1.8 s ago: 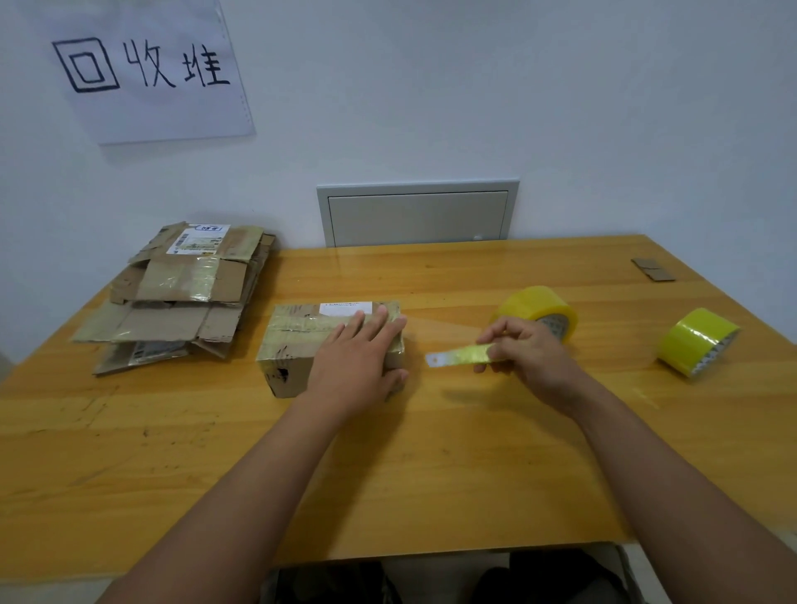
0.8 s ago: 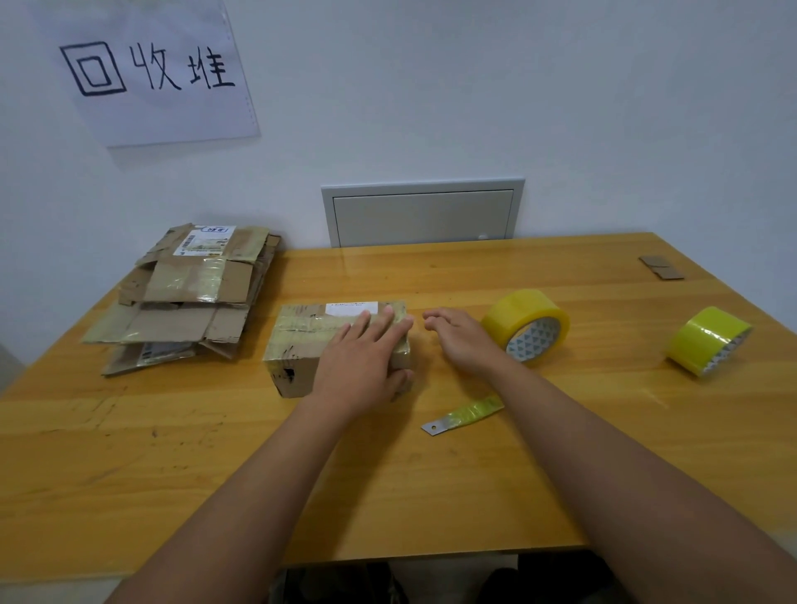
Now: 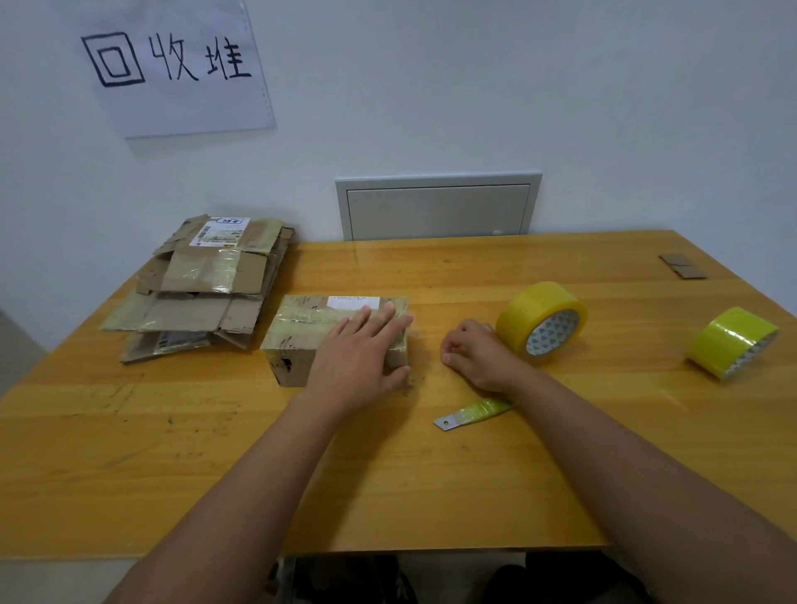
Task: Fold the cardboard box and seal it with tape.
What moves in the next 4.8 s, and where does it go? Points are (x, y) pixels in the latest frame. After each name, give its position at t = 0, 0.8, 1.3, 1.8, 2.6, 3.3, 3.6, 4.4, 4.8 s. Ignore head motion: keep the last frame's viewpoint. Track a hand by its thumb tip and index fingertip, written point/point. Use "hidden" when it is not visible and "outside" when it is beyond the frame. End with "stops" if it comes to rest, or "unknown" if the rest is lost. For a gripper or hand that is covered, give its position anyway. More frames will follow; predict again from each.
small cardboard box: (331, 340) (332, 340) (337, 334) (359, 320) (360, 319) (363, 311) (365, 310) (357, 303) (355, 303)
amber packing tape roll: (542, 321) (542, 321) (542, 321) (542, 321) (542, 321) (531, 339) (534, 332) (480, 317) (504, 339)
left hand: (412, 360)/(410, 304) (410, 362)/(403, 301) (409, 344)/(402, 316) (371, 345)/(369, 333) (345, 347)/(350, 341) (373, 343)/(358, 325) (374, 346)/(364, 328) (370, 333)/(361, 317) (377, 351)/(362, 311)
right hand: (443, 355)/(441, 357) (411, 324)/(413, 342) (426, 312)/(408, 287) (388, 336)/(386, 321) (366, 341)/(361, 326) (474, 318)/(479, 295) (492, 322)/(506, 302) (446, 292)/(468, 297) (480, 298)/(502, 313)

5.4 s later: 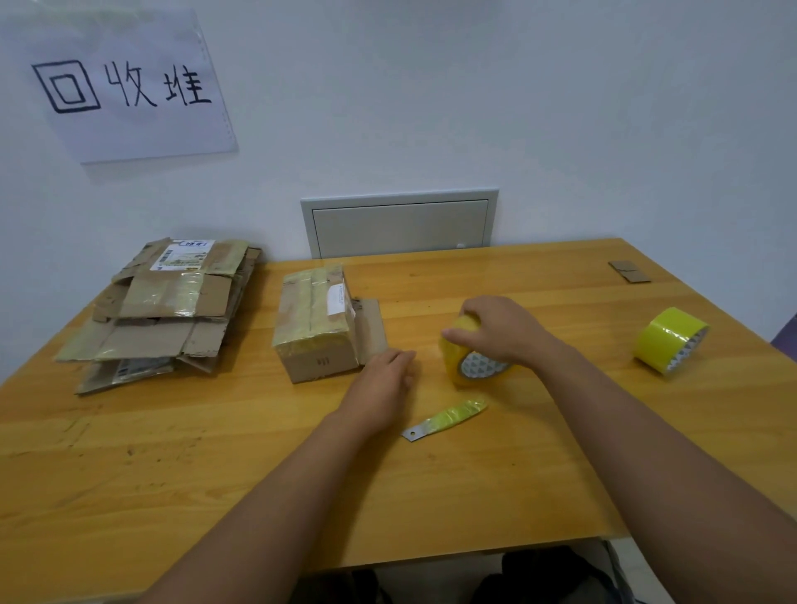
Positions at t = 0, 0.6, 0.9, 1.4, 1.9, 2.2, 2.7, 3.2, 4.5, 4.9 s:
amber packing tape roll: (476, 350) (430, 326) (371, 315) (345, 302) (367, 306) (374, 309) (384, 315) (387, 334) (439, 336) (473, 331)
left hand: (406, 375)/(414, 354) (354, 354)/(355, 350) (285, 335)/(286, 342) (269, 317)/(273, 319) (272, 329)/(275, 333) (270, 333)/(267, 336) (270, 340)/(245, 339) (278, 337)/(263, 344) (343, 364)/(345, 324) (343, 359)/(347, 319)
right hand: (443, 329)/(462, 323) (420, 317)/(429, 308) (354, 313)/(367, 288) (330, 297)/(335, 258) (354, 307)/(357, 263) (357, 309)/(352, 265) (368, 317)/(354, 275) (374, 336)/(367, 297) (457, 334)/(448, 299) (492, 331)/(489, 296)

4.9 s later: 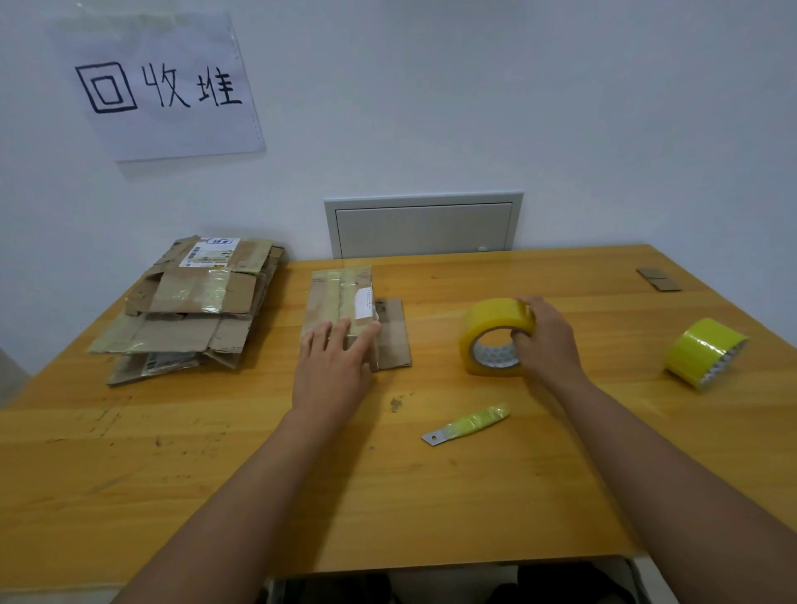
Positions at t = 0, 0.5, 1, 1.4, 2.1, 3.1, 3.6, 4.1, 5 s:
amber packing tape roll: (497, 336) (514, 336) (508, 333) stops
blade with yellow taped handle: (466, 425) (466, 425) (466, 425) (460, 425) (416, 301) (421, 355) (430, 385) (440, 428) (440, 428)
right hand: (516, 337)/(514, 301) (534, 335)/(542, 297) (548, 343)/(585, 316) (466, 422)/(465, 414) (427, 298)/(407, 291) (431, 359)/(422, 353) (442, 387)/(428, 378) (433, 394)/(433, 393) (416, 331)/(420, 338)

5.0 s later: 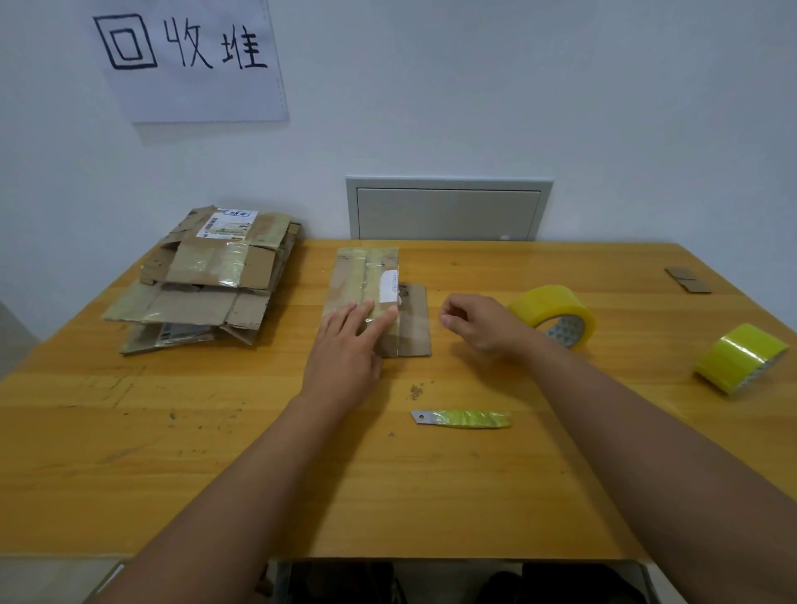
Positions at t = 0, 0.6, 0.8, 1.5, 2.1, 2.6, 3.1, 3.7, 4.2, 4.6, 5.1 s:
left hand: (373, 348)/(388, 303) (372, 348)/(379, 305) (374, 346)/(378, 302) (376, 345)/(379, 301) (369, 340)/(365, 297) (348, 335)/(333, 296) (349, 336)/(341, 327) (320, 336)/(324, 311) (317, 334)/(327, 311) (360, 339)/(350, 319) (359, 338)/(364, 320)
right hand: (441, 318)/(444, 325) (468, 324)/(470, 330) (450, 360)/(451, 367) (437, 352)/(432, 314) (401, 356)/(387, 320) (399, 311)/(386, 295) (377, 328)/(383, 316) (391, 330)/(380, 313) (402, 324)/(382, 311) (390, 329)/(381, 310) (383, 328)/(382, 327)

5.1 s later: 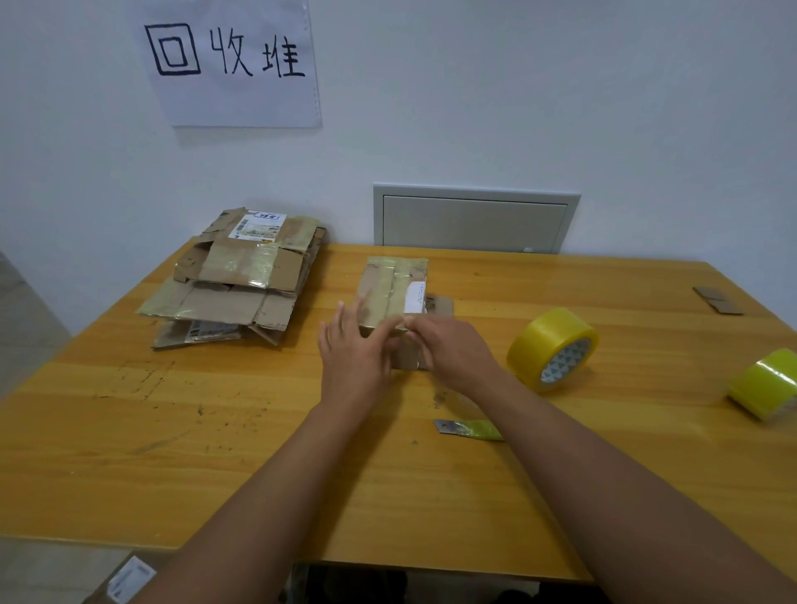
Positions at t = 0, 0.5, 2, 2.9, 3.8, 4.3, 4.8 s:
amber packing tape roll: (552, 349) (552, 349) (552, 349) (545, 361) (555, 357) (563, 362) (558, 319)
left hand: (385, 344)/(390, 327) (401, 337)/(373, 335) (391, 335)/(392, 318) (418, 348)/(410, 324) (486, 388)/(487, 375) (464, 386)/(470, 389) (441, 341)/(460, 335)
right hand: (410, 335)/(408, 334) (425, 296)/(411, 284) (426, 330)/(427, 323) (492, 341)/(513, 331) (513, 335)/(563, 337) (548, 328)/(561, 349) (546, 327)/(549, 293)

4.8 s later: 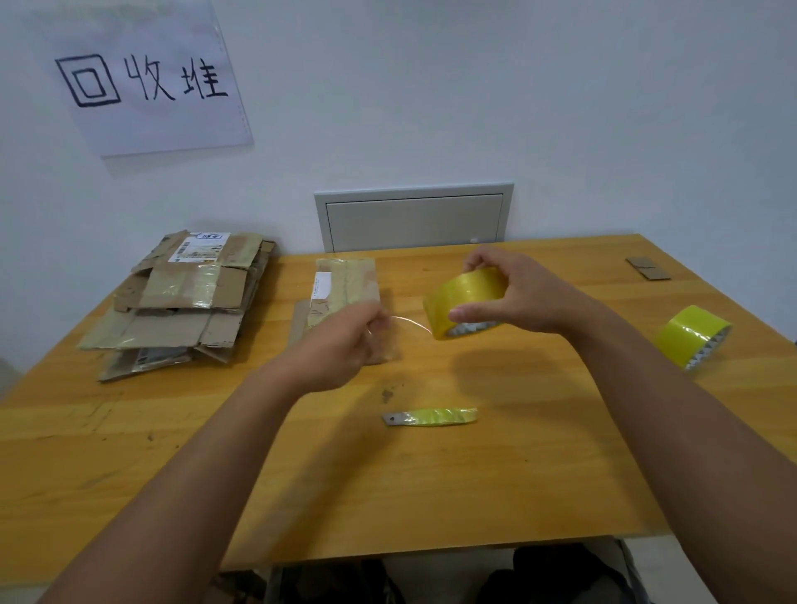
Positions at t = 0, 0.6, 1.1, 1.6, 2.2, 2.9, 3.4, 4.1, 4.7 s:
small cardboard box: (342, 303) (342, 303) (342, 303) (342, 303) (342, 303) (339, 311) (339, 312) (338, 313) (329, 312)
amber packing tape roll: (467, 304) (410, 317) (428, 318) (437, 327) (432, 338) (437, 337) (454, 331) (492, 328) (513, 325)
left hand: (374, 338)/(391, 330) (308, 315)/(312, 319) (310, 308)/(293, 300) (312, 308)/(292, 307) (307, 325)/(301, 307) (368, 360)/(369, 319) (368, 361)/(371, 316) (364, 360)/(369, 316) (361, 360)/(359, 312)
right hand: (456, 312)/(463, 280) (397, 316)/(412, 279) (401, 318)/(411, 278) (394, 325)/(410, 292) (392, 338)/(402, 302) (448, 359)/(450, 316) (470, 336)/(477, 306) (508, 330)/(519, 308) (537, 324)/(572, 288)

